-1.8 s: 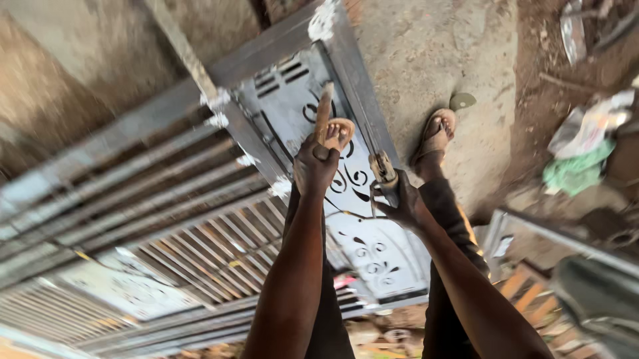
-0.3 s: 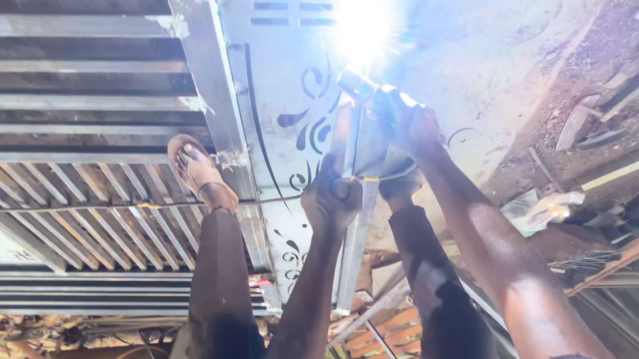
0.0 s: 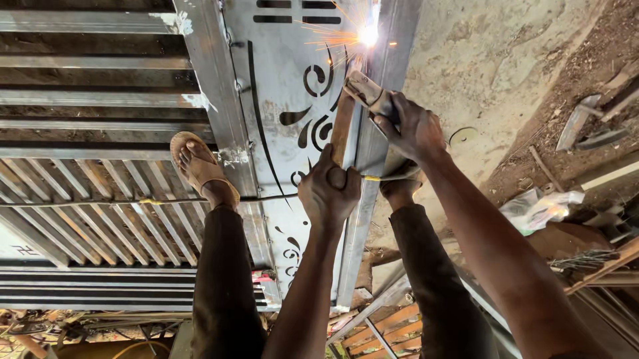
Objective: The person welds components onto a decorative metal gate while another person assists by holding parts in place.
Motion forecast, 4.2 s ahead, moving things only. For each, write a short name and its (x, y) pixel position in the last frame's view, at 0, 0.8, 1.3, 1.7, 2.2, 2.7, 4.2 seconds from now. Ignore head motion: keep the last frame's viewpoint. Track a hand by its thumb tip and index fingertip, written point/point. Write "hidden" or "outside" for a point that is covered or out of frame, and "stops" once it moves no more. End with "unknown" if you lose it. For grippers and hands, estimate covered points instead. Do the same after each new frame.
left hand: (348, 167)/(330, 147) (351, 161)/(339, 155) (342, 161)/(335, 166) (341, 159)/(331, 166) (341, 162)/(322, 142) (342, 159)/(320, 140) (342, 160)/(332, 161)

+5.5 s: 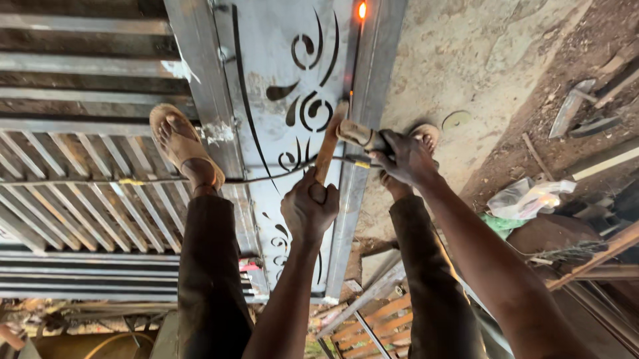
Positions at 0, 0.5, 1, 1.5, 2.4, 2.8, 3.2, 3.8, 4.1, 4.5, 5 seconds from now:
welding electrode holder with cable: (371, 141) (366, 122) (371, 126) (369, 127) (371, 123) (372, 121) stops
left hand: (328, 185)/(316, 167) (348, 193)/(335, 187) (345, 193)/(328, 177) (344, 191)/(329, 178) (347, 191)/(333, 193) (345, 189)/(331, 178) (345, 189)/(326, 171) (346, 188)/(333, 182) (345, 188)/(332, 182) (346, 187)/(329, 178) (344, 186)/(334, 188)
right hand: (375, 155)/(382, 134) (367, 137)/(380, 117) (370, 141)/(379, 117) (372, 142)/(377, 114) (375, 138)/(379, 114) (375, 136)/(376, 106) (374, 134)/(382, 110) (373, 134)/(377, 100) stops

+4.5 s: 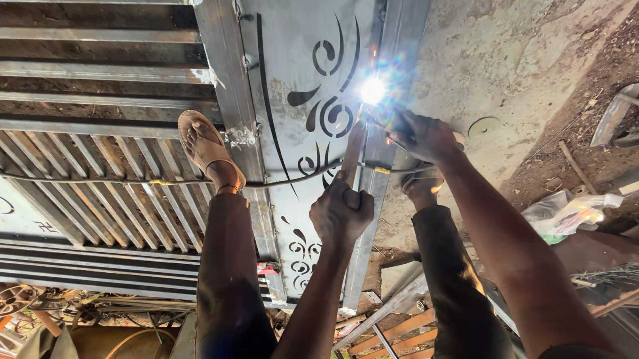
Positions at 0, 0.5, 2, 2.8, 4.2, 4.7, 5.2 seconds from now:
wooden-handled hammer: (351, 157) (352, 156) (318, 157) (339, 144) (332, 155) (335, 156) (330, 151)
welding electrode holder with cable: (392, 123) (394, 123) outside (400, 70) (408, 76) stops
left hand: (363, 190)/(347, 181) (361, 190)/(351, 191) (319, 181)/(322, 183) (350, 164)/(351, 169) (339, 161)/(337, 166) stops
right hand: (392, 138)/(398, 107) (393, 138)/(398, 107) (517, 20)/outside (409, 82)/(400, 56) (403, 92)/(395, 69) (406, 94)/(398, 72) (409, 95)/(406, 64)

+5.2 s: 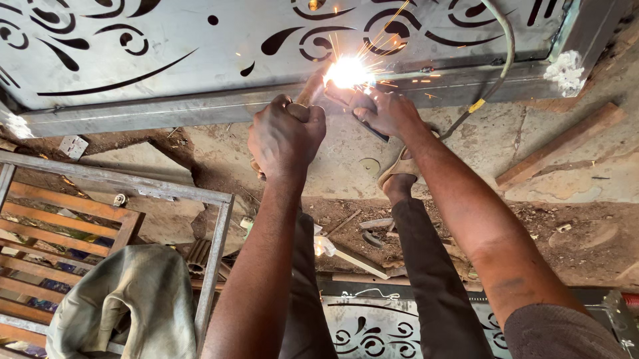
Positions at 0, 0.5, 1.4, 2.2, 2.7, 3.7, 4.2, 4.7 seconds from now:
wooden-handled hammer: (310, 90) (310, 90) (294, 82) (275, 103) stops
left hand: (311, 109)/(288, 105) (313, 108)/(290, 104) (281, 101)/(263, 105) (279, 123)/(264, 128) (282, 122)/(269, 129) (279, 124)/(266, 132) (282, 126)/(267, 131) (285, 126)/(270, 128)
right hand: (354, 114)/(367, 93) (359, 114)/(371, 88) (367, 129)/(376, 98) (350, 117)/(363, 101) (349, 116)/(361, 102) (348, 108)/(362, 95) (347, 107)/(365, 98) (338, 132)/(358, 92)

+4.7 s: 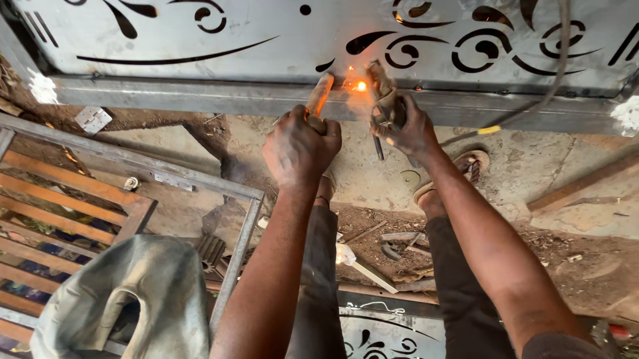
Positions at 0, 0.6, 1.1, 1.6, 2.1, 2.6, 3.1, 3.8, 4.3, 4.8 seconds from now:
wooden-handled hammer: (318, 100) (281, 106) (277, 101) (279, 102) (276, 101) (274, 101) (293, 96) (324, 120) (326, 128) (305, 131)
welding electrode holder with cable: (386, 100) (418, 123) (357, 107) (355, 106) (353, 106) (349, 107) (449, 145) (451, 137) (480, 142) (479, 140)
left hand: (325, 122)/(308, 123) (264, 108)/(247, 110) (289, 99)/(270, 115) (285, 105)/(273, 116) (288, 109)/(276, 117) (288, 107)/(276, 114) (301, 107)/(285, 114) (297, 122)/(282, 123) (296, 126)/(276, 125) (260, 165)/(251, 161)
right hand: (370, 133)/(391, 94) (407, 145)/(423, 123) (347, 128)/(362, 107) (344, 129)/(361, 106) (343, 133)/(373, 98) (335, 135)/(358, 114) (445, 174)/(467, 141) (446, 152)/(462, 145) (472, 154)/(488, 150) (469, 156)/(489, 149)

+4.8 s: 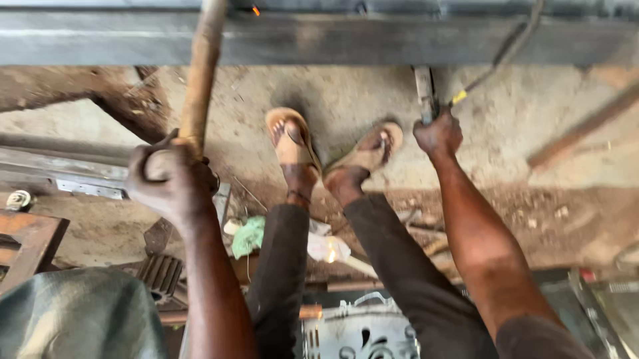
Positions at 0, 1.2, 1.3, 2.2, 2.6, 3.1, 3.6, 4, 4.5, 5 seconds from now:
wooden-handled hammer: (198, 95) outside outside stops
welding electrode holder with cable: (427, 103) (362, 111) (362, 113) (341, 120) (340, 120) (342, 119) (337, 112) (358, 83) (366, 91) (367, 91)
welding rod: hidden hidden hidden hidden hidden outside outside (256, 37) (270, 19) (263, 25)
left hand: (163, 156)/(150, 153) outside outside outside outside outside outside (227, 43)/(220, 36) (211, 6)/(202, 0) outside
right hand: (419, 122)/(438, 112) (338, 136)/(363, 112) (340, 139)/(368, 114) (322, 141)/(352, 116) (323, 144)/(360, 117) (325, 142)/(354, 119) (341, 124)/(323, 119) (372, 101)/(338, 83) (345, 116)/(345, 99) (345, 117)/(359, 99)

